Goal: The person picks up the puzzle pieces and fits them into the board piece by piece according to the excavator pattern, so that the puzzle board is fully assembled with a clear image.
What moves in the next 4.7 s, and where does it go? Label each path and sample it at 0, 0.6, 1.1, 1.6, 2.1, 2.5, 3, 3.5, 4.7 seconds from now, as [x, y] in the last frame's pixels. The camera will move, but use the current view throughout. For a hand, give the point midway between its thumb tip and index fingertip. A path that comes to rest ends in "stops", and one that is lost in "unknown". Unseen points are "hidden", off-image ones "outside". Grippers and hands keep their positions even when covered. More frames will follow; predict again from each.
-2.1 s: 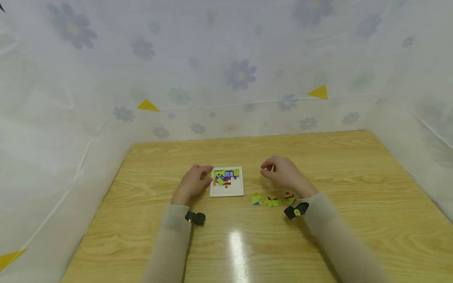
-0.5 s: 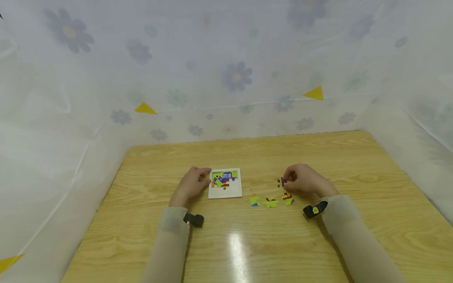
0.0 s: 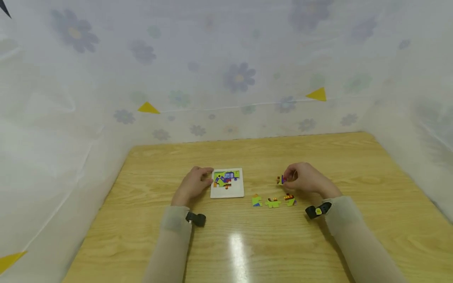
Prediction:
purple and red puzzle piece: [282, 180] [263, 180] [243, 182] [236, 181] [236, 181] [237, 180] [240, 176] [238, 181] [236, 182]
right hand: [286, 183] [267, 182] [247, 183] [238, 184] [239, 183] [240, 182] [244, 178] [241, 182] [237, 183]

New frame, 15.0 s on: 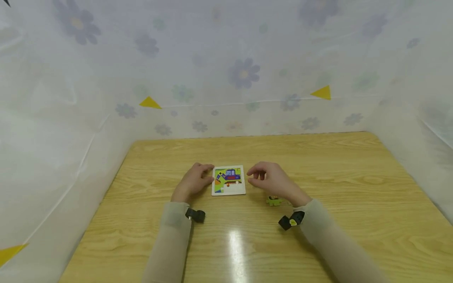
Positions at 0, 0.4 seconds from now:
right hand: [250, 179] [266, 184]

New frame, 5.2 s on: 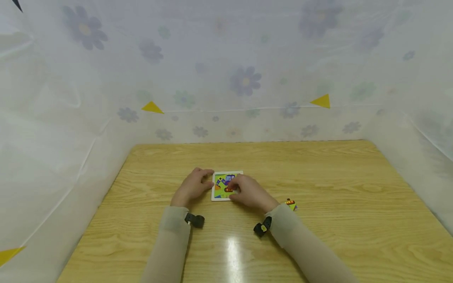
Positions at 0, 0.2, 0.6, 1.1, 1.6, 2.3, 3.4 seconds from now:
right hand: [230, 195] [231, 195] [230, 195] [232, 195] [233, 194] [245, 190] [280, 195]

